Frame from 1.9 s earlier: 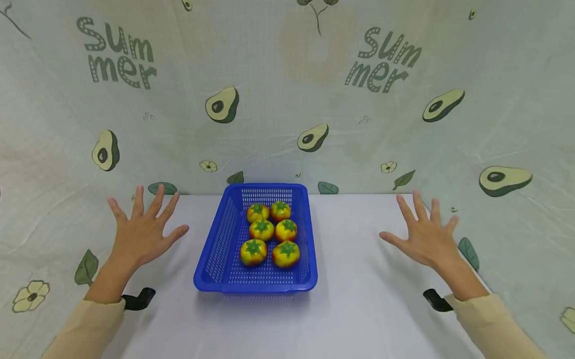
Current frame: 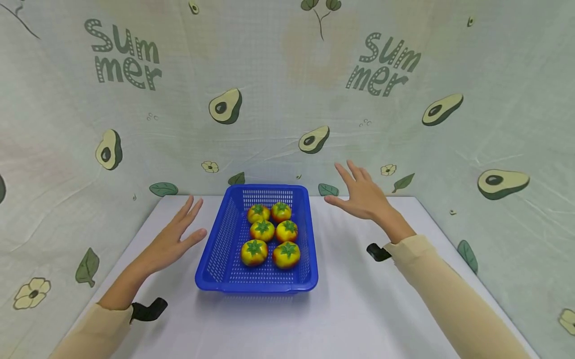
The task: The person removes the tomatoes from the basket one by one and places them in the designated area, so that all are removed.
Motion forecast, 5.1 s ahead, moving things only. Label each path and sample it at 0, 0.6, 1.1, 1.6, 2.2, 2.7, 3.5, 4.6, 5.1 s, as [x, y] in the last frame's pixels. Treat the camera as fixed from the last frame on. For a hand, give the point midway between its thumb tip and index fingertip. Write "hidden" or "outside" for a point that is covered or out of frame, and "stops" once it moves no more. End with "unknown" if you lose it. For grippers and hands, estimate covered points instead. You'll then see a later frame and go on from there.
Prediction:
left hand: [201, 218] [210, 226] [214, 234] [219, 239] [216, 243] stops
right hand: [335, 181] [310, 175] [293, 175] [275, 183] [265, 194] [259, 198] [253, 206] [248, 213] [246, 213]

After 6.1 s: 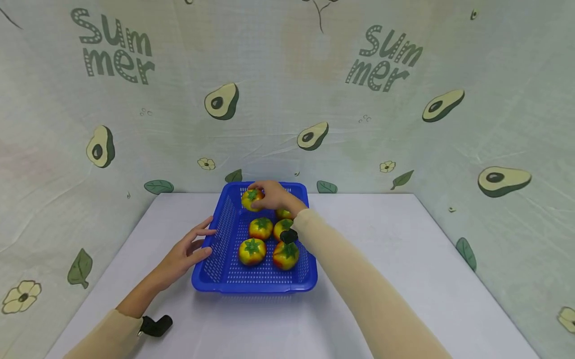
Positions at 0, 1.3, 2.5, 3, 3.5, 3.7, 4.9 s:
yellow-red tomato: [253, 199] [307, 187] [336, 200] [337, 205] [338, 208] [338, 210] [333, 212]
right hand: [250, 198] [306, 185] [337, 198] [338, 204] [340, 207] [341, 209] [335, 210]

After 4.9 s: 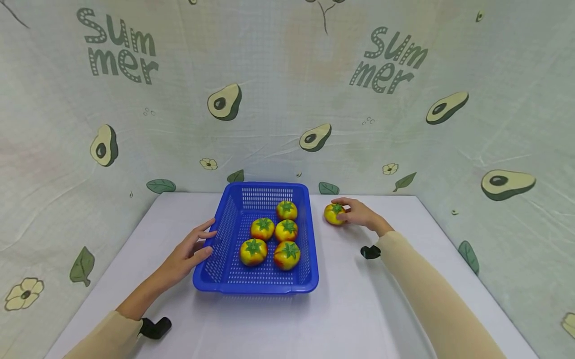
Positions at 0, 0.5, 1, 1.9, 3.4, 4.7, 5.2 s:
yellow-red tomato: [287, 210] [287, 210] [287, 210] [287, 210] [287, 210] [275, 212] [273, 211]
right hand: [337, 212] [339, 211] [341, 203] [313, 194] [279, 205] [270, 210] [268, 213]

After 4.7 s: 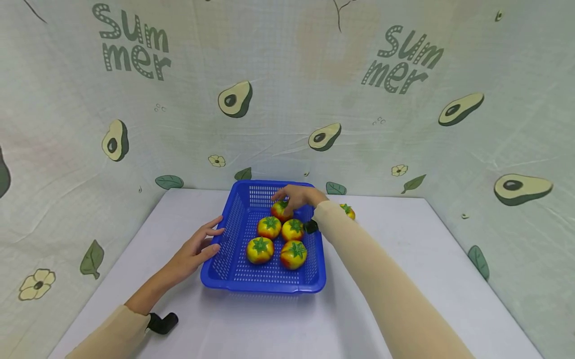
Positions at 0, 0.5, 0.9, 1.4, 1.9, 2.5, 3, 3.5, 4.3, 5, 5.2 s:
yellow-red tomato: [282, 210] [281, 210] [280, 210] [281, 203] [292, 198] [323, 198] [348, 198] [366, 203] [371, 208] [373, 215] [373, 216]
right hand: [278, 209] [276, 212] [275, 214] [278, 206] [289, 201] [322, 200] [348, 201] [364, 205] [371, 211] [371, 217] [371, 218]

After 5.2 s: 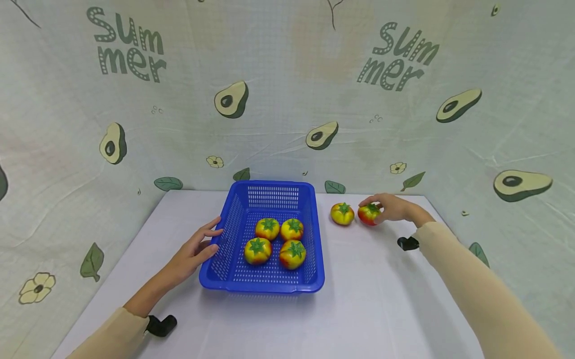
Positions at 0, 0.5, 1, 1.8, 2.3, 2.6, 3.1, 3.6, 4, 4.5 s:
right hand: [370, 217] [369, 218] [368, 218] [369, 215] [366, 206] [357, 199] [332, 196] [303, 197] [285, 202] [272, 210]

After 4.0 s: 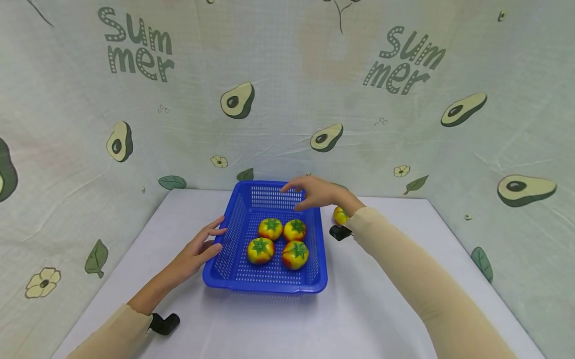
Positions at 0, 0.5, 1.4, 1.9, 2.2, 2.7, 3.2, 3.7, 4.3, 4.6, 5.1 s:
yellow-red tomato: [270, 229] [270, 229] [270, 229] [270, 229] [269, 229] [267, 229] [266, 229] [268, 227] [278, 218] [285, 214] [299, 210]
right hand: [289, 202] [276, 210] [266, 227] [264, 233] [264, 232] [261, 232] [260, 232] [262, 229] [272, 219] [279, 217] [294, 213]

